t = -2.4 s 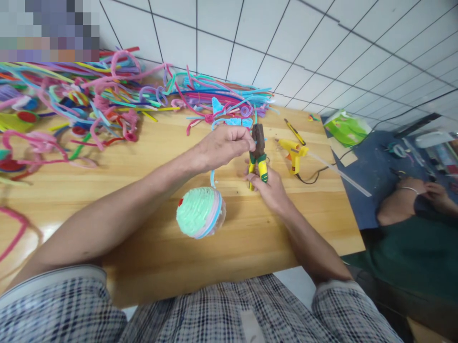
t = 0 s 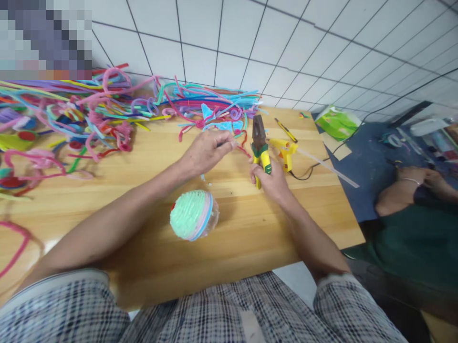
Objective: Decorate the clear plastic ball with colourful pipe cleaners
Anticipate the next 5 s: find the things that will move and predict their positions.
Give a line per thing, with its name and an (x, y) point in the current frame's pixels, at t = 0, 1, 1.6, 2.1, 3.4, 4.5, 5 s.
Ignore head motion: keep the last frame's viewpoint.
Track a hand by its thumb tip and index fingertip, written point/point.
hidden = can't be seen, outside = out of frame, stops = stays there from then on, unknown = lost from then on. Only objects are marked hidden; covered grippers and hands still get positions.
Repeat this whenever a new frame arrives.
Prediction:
yellow and green pliers: (260, 149) (248, 170) (252, 179) (298, 202) (301, 211) stops
light blue pipe cleaner: (203, 177) (227, 162) stops
short light blue pipe cleaner snippet: hidden hidden (221, 115) (226, 126) (244, 141) (246, 148) (249, 142)
left hand: (235, 145)/(230, 154) (248, 153)/(240, 156) (212, 123)/(211, 128) (223, 132)/(220, 133) (235, 149)/(235, 151) (243, 150)/(237, 156) (248, 144)/(241, 156)
right hand: (252, 167)/(249, 163) (253, 199)/(243, 194) (259, 207)/(253, 201) (298, 210)/(301, 195) (245, 143)/(246, 142) (242, 149)/(248, 144) (246, 143)/(251, 137)

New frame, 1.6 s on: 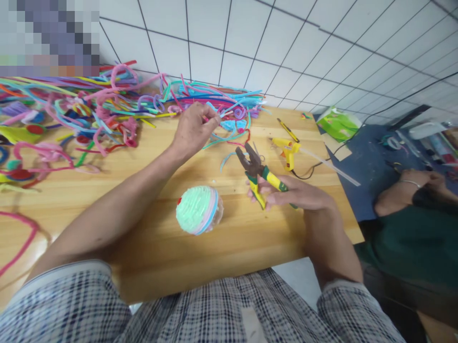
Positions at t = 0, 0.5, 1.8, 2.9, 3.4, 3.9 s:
yellow and green pliers: (258, 174) (299, 200) (303, 207) stops
short light blue pipe cleaner snippet: (226, 112) (231, 124) (250, 138) (252, 144) (255, 139) (252, 136)
left hand: (217, 120)/(216, 125) (228, 129)/(225, 130) (241, 146)/(241, 147) (249, 146)/(244, 152) (253, 140)/(247, 152) (237, 129)/(228, 143)
right hand: (263, 202)/(256, 197) (299, 208)/(302, 193) (251, 139)/(251, 139) (249, 145)/(254, 141) (252, 139)/(257, 134) (256, 138)/(253, 137)

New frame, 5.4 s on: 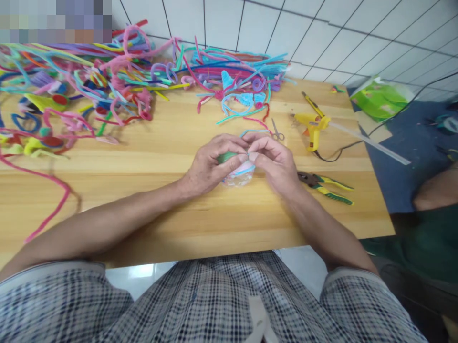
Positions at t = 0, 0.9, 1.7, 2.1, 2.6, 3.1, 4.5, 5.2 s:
short light blue pipe cleaner snippet: (248, 154) (257, 155) (247, 164) stops
left hand: (248, 160)/(246, 159) (243, 190)/(247, 148) (244, 176)/(251, 147) (242, 169)/(250, 146) (243, 169)/(252, 145) (241, 169)/(250, 143) stops
right hand: (246, 156)/(247, 155) (258, 150)/(260, 157) (246, 161)/(250, 164) (250, 158)/(254, 160) (246, 157)/(249, 158) (249, 164)/(246, 160) stops

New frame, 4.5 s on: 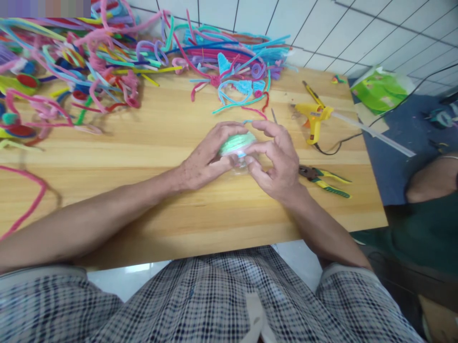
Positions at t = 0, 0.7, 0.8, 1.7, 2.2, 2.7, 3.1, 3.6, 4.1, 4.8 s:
plastic ball wrapped in pipe cleaners: (238, 152) (238, 151) (238, 151) (238, 153) (238, 153) (238, 153) (237, 150) (233, 143) (233, 144) (225, 134)
yellow hot glue gun: (314, 116) (314, 116) (314, 116) (314, 116) (314, 116) (314, 116) (314, 116) (314, 116) (314, 118) (281, 148)
short light blue pipe cleaner snippet: (242, 156) (244, 155) (244, 154) (246, 153) (247, 153) (248, 152) (245, 152) (253, 165) stops
left hand: (240, 164)/(250, 134) (239, 161)/(250, 134) (239, 161)/(250, 133) (245, 158)/(241, 153) (245, 158)/(243, 154) (245, 157)/(243, 153) (248, 172)/(245, 132) (239, 162)/(234, 122) (238, 164)/(236, 126) (238, 156)/(223, 111)
right hand: (247, 158)/(242, 150) (249, 156)/(245, 149) (250, 155)/(246, 149) (250, 158)/(247, 149) (250, 155)/(247, 149) (252, 153)/(249, 148) (249, 148)/(248, 149) (281, 133)/(280, 133) (306, 130)/(311, 124) (269, 152)/(268, 151)

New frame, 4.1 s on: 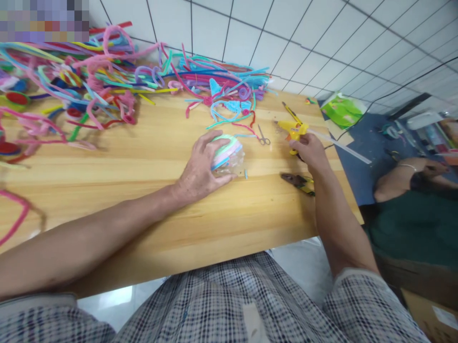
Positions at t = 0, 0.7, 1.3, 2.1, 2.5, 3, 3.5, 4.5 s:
plastic ball wrapped in pipe cleaners: (228, 156) (220, 148) (223, 145) stops
yellow hot glue gun: (295, 132) (271, 156) (263, 154) (262, 164) (262, 164) (262, 161) (263, 165) (264, 159)
left hand: (232, 174)/(230, 141) (232, 167)/(218, 129) (234, 170)/(226, 132) stops
right hand: (290, 143)/(293, 137) (259, 163)/(258, 162) (259, 169)/(249, 162) (253, 174)/(250, 171) (254, 171)/(249, 168) (256, 170)/(248, 163) (256, 171)/(250, 166) (260, 169)/(250, 165)

